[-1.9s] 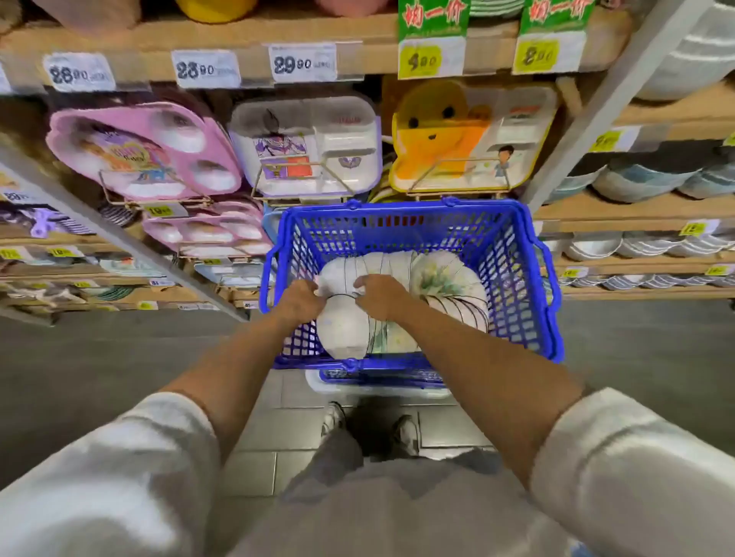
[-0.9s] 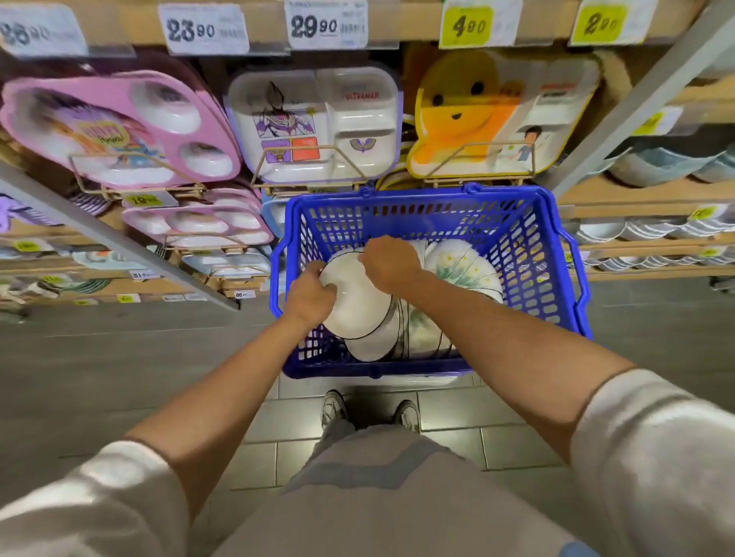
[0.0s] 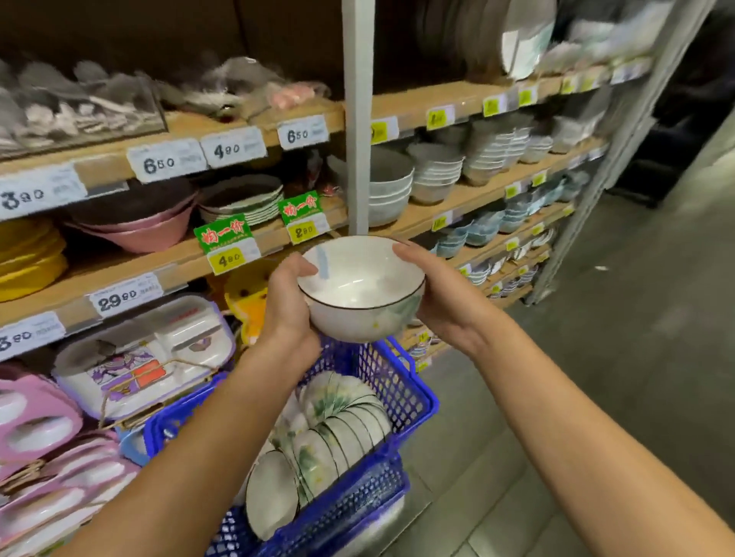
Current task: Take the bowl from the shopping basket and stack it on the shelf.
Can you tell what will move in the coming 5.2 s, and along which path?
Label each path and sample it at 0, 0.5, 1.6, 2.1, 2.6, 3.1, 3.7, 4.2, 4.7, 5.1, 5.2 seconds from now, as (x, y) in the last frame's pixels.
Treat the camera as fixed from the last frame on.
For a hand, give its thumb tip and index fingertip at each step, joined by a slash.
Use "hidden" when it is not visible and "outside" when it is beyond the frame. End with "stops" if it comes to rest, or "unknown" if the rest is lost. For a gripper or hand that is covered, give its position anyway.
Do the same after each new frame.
white floral bowl with dark rim: (361, 287) (590, 206) (471, 63) (426, 60) (396, 59) (398, 58) (385, 50) (374, 48) (376, 47) (389, 40) (389, 40)
left hand: (316, 272)/(349, 260) (548, 187)/(564, 182) (455, 49)/(444, 50) (401, 48)/(402, 49) (377, 42)/(379, 46) (391, 47)/(366, 59) (366, 35)/(358, 47) (354, 35)/(347, 50) (357, 34)/(348, 47) (369, 40)/(378, 43) (373, 43)/(372, 47)
right hand: (392, 246)/(374, 242) (626, 188)/(614, 181) (486, 61)/(477, 42) (435, 46)/(434, 40) (411, 49)/(399, 57) (411, 40)/(401, 48) (403, 36)/(395, 44) (391, 33)/(386, 42) (393, 30)/(387, 40) (401, 34)/(394, 51) (402, 33)/(395, 49)

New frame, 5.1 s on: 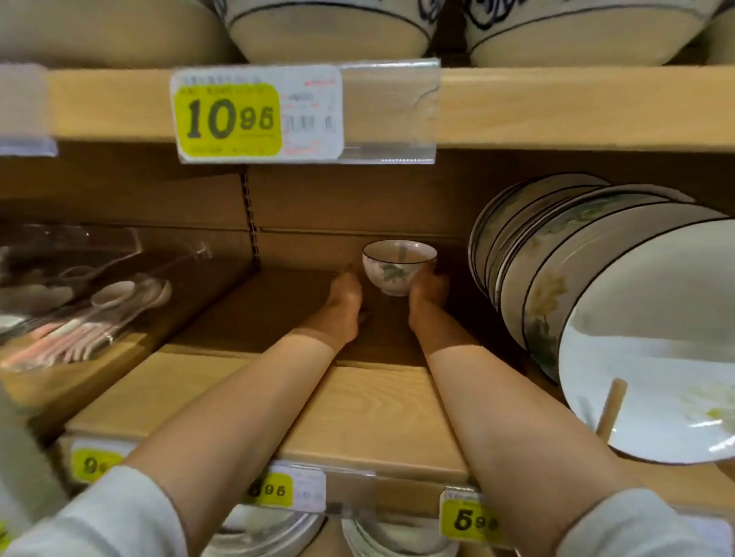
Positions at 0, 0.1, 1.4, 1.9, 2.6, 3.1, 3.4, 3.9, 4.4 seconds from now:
left hand: (351, 266)/(365, 271) (340, 274)/(351, 276) unknown
right hand: (436, 258)/(437, 272) (433, 258)/(434, 271) outside outside outside outside outside outside outside

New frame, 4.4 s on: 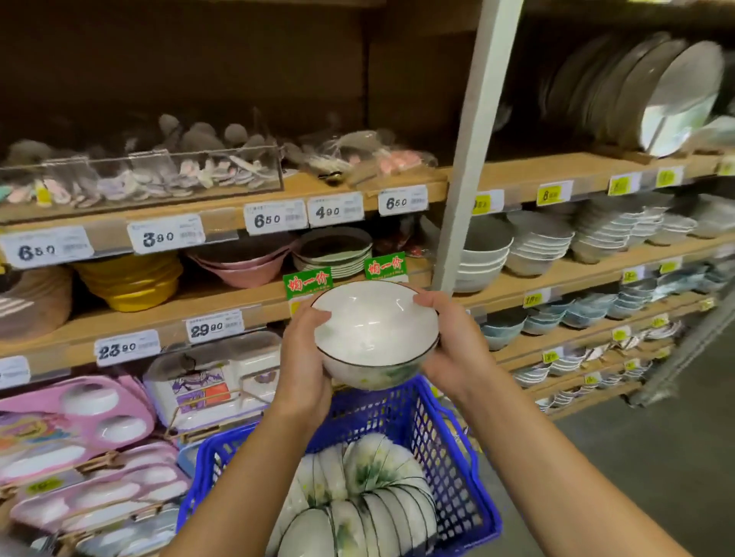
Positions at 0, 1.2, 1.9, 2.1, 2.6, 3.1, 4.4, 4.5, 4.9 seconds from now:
white floral bowl with dark rim: (376, 333) (681, 181) (602, 140) (600, 134) (595, 96) (544, 74) (498, 94) stops
left hand: (324, 315)/(340, 296) (645, 156)/(642, 154) (565, 109)/(574, 120) (572, 117)/(554, 117) (575, 102)/(554, 107) (533, 69)/(522, 59) (497, 99)/(469, 89) (496, 100)/(470, 90) (496, 104)/(463, 97)
right hand: (410, 305)/(393, 293) (726, 164)/(696, 152) (624, 157)/(600, 127) (630, 146)/(591, 121) (617, 98)/(581, 93) (548, 69)/(542, 58) (499, 97)/(497, 90) stops

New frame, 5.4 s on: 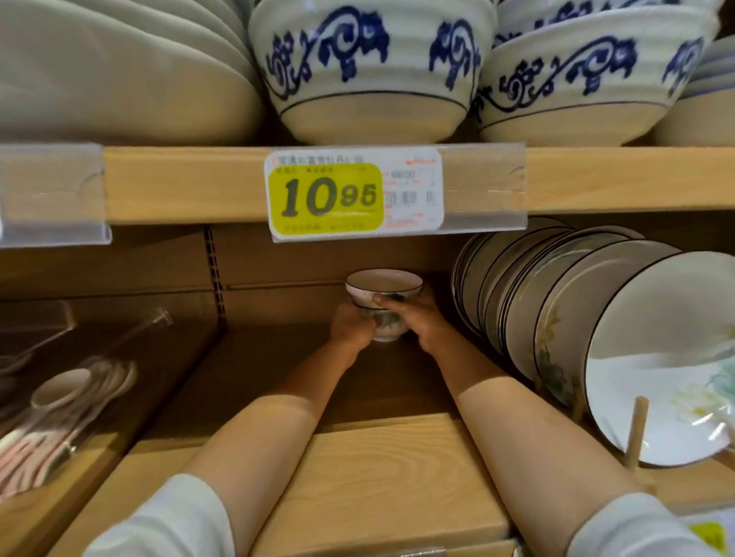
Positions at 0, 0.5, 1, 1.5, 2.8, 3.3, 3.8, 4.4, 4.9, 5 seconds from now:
left hand: (377, 317)/(368, 303) (386, 318)/(357, 305) (339, 310)/(337, 301) outside unknown
right hand: (371, 299)/(399, 280) (374, 299)/(402, 281) (436, 282)/(430, 289) outside unknown

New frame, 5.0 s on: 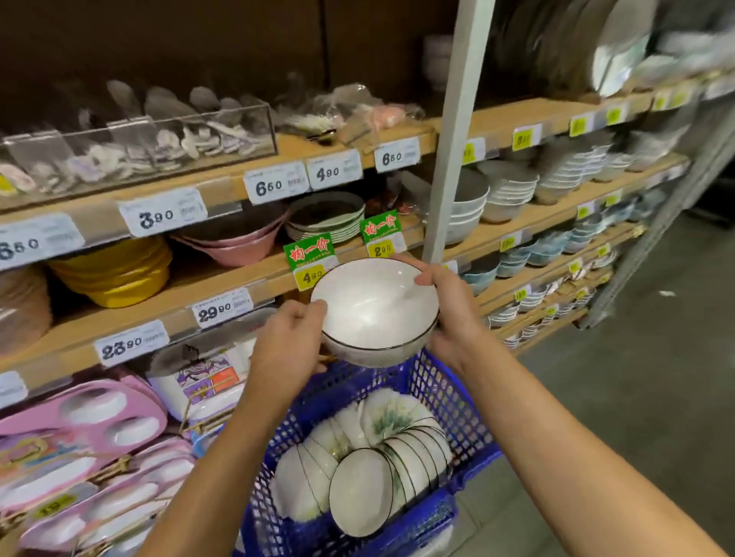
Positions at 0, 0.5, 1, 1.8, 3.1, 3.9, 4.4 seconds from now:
white floral bowl with dark rim: (374, 310) (591, 246) (731, 172) (601, 77) (538, 57) (522, 56) (523, 53)
left hand: (319, 298)/(326, 310) (533, 221)/(551, 208) (682, 138)/(706, 135) (574, 52)/(581, 53) (525, 42)/(512, 47) (504, 38)/(500, 47) (516, 36)/(510, 39)
right hand: (415, 287)/(390, 262) (641, 223)/(606, 198) outside (630, 59)/(604, 49) (552, 37)/(538, 42) (538, 37)/(525, 47) (533, 31)/(524, 34)

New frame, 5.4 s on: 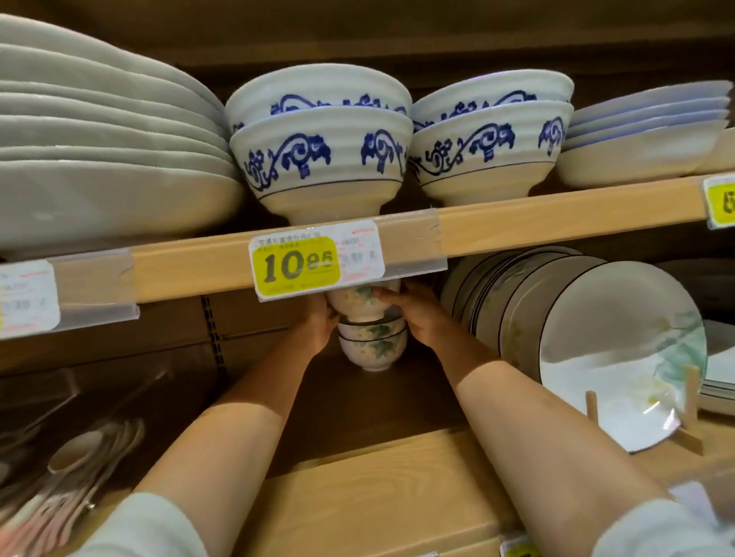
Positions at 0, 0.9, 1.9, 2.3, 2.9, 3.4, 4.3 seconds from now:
white floral bowl with dark rim: (364, 301) (371, 307) (370, 309) (374, 321) (374, 321) hidden hidden
left hand: (327, 275)/(343, 272) (345, 307)/(371, 310) (330, 313)/(354, 317) (314, 422)/(334, 415) unknown
right hand: (371, 294)/(376, 278) (377, 312)/(382, 297) (405, 294)/(392, 307) (461, 420)/(428, 433) outside unknown

